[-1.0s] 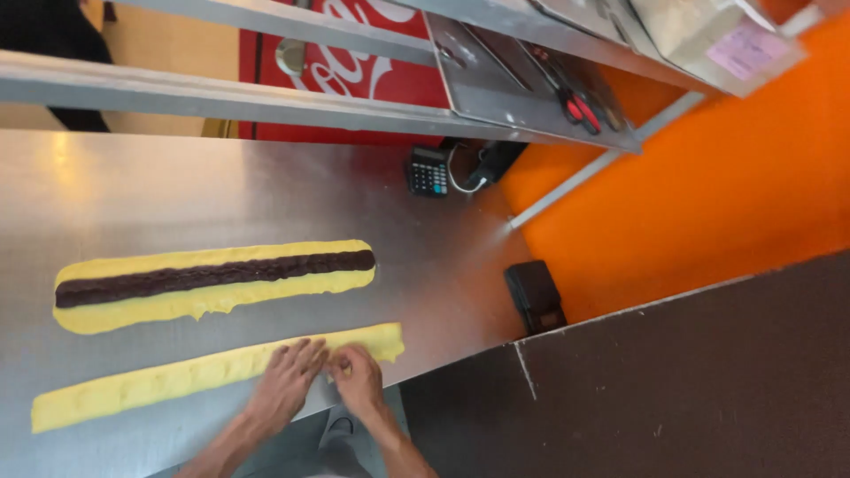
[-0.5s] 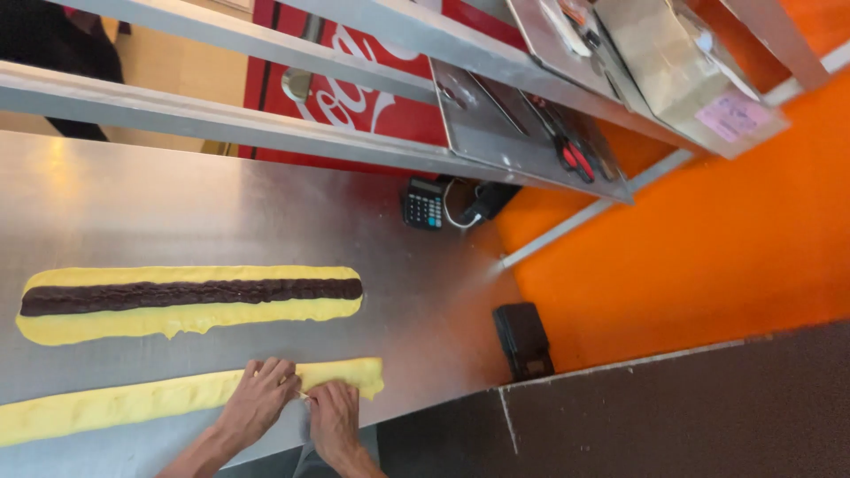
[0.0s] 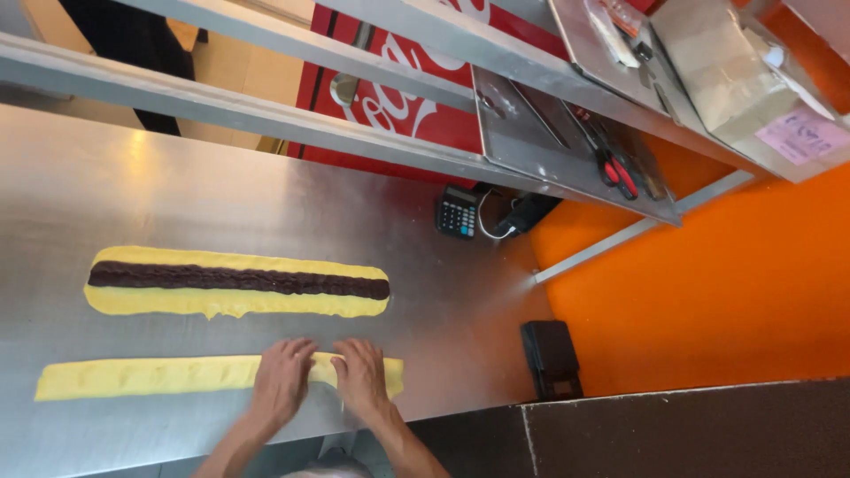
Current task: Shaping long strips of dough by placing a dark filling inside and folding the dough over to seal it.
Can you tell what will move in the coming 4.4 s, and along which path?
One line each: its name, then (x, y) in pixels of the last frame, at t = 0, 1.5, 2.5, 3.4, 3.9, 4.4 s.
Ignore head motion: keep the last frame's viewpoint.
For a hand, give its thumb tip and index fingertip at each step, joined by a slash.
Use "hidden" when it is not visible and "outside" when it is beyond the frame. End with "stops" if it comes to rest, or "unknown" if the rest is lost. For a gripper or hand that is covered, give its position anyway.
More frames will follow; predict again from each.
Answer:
long folded yellow dough strip: (219, 373) (204, 372) (251, 365) (271, 366) (243, 370) (279, 363)
left hand: (305, 368)/(312, 350) (336, 355)/(330, 343) (359, 357)/(360, 360) (379, 369)/(385, 375) (375, 353)/(369, 344) (395, 362)/(402, 373)
right hand: (334, 363)/(335, 350) (353, 357)/(368, 345) (388, 359)/(392, 363) (397, 382)/(398, 383) (394, 359)/(406, 356) (408, 381)/(411, 377)

